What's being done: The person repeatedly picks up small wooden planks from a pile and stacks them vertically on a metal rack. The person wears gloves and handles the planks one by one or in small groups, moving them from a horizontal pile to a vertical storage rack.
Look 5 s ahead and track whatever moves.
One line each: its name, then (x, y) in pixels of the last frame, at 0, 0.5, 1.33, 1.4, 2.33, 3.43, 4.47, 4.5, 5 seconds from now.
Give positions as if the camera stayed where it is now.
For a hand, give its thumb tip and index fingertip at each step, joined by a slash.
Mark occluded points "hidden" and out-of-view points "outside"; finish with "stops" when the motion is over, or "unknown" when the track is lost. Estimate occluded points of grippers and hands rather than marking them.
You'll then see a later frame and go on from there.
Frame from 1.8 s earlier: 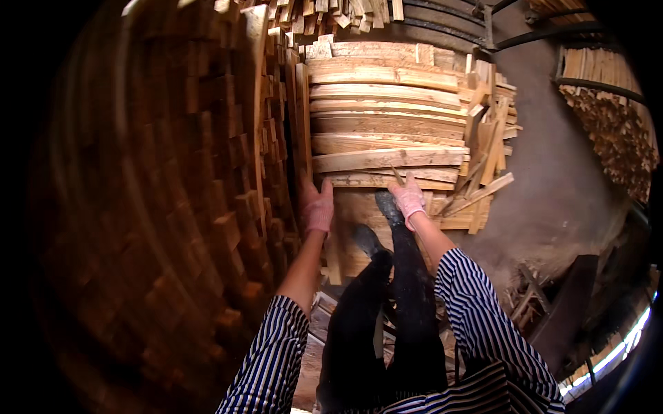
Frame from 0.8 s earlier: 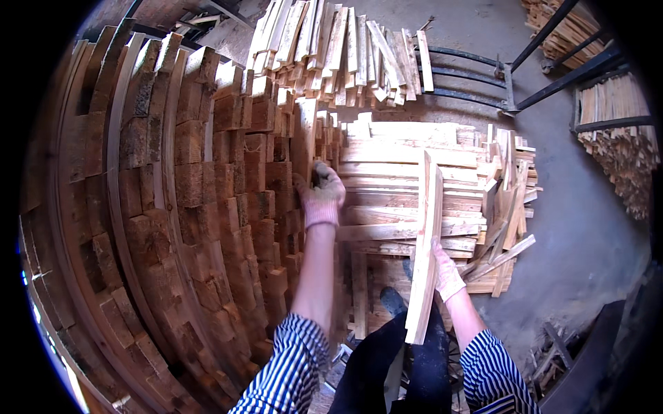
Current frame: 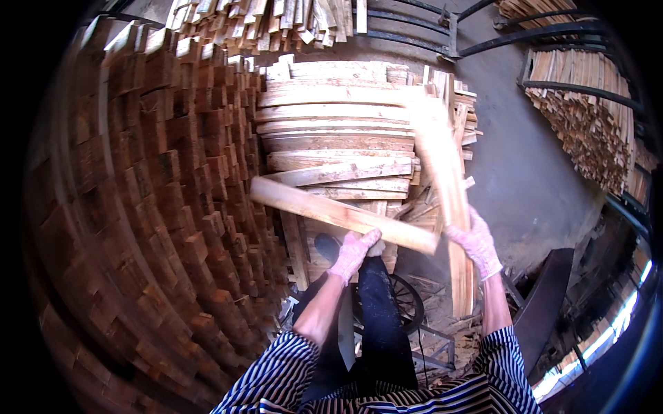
bundle of wooden planks: (448, 197) (339, 196) (337, 191) (335, 193) (352, 248) (383, 351) outside outside hidden
left hand: (380, 234)/(380, 232) (339, 205)/(342, 205) (328, 190)/(340, 184) (325, 194)/(337, 189) (342, 230)/(362, 226) outside unknown
right hand: (446, 229)/(456, 204) (371, 224)/(362, 192) (348, 194)/(355, 161) (348, 205)/(351, 174) (368, 268)/(368, 214) (391, 406)/(377, 351) outside/(420, 391) outside/(421, 398) unknown

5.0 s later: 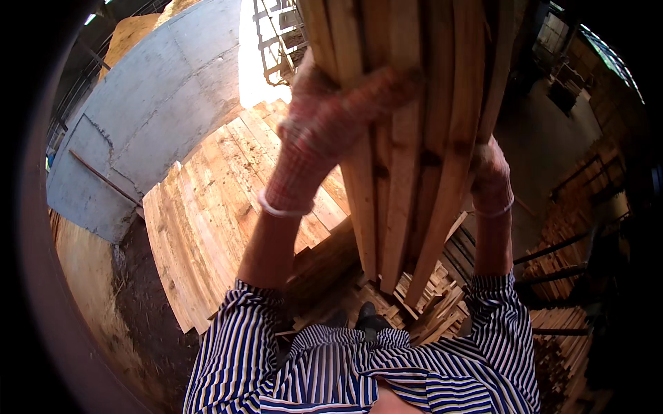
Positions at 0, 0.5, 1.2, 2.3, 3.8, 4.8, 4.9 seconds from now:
bundle of wooden planks: (409, 114) (231, 102) (268, 200) (279, 186) (277, 186) (271, 161) (266, 168)
left hand: (391, 75)/(374, 34) (193, 119)/(193, 99) (199, 181)/(222, 169) (233, 171)/(256, 159) (240, 150)/(264, 136) (242, 158)/(258, 153) (239, 169)/(255, 164)
right hand: (464, 159)/(449, 123) (277, 135)/(279, 75) (276, 157)/(294, 127) (299, 135)/(296, 127) (327, 141)/(325, 117) (260, 190)/(239, 163) (260, 204)/(230, 183)

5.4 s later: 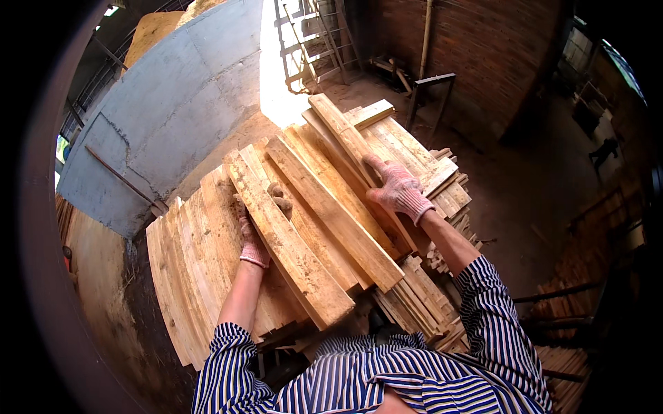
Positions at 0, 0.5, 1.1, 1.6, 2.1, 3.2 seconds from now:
bundle of wooden planks: (288, 236) (289, 233) (334, 202) (356, 202) (342, 193) (389, 182)
left hand: (238, 196)/(275, 187) (239, 195)/(276, 184) (290, 156)/(303, 158) (313, 150)/(322, 152) (299, 145)/(327, 155) (391, 160)/(368, 141)
right hand: (372, 196)/(369, 159) (376, 184)/(371, 170) (334, 189)/(334, 159) (373, 175)/(365, 168) (382, 166)/(381, 140) (418, 140)/(415, 127)

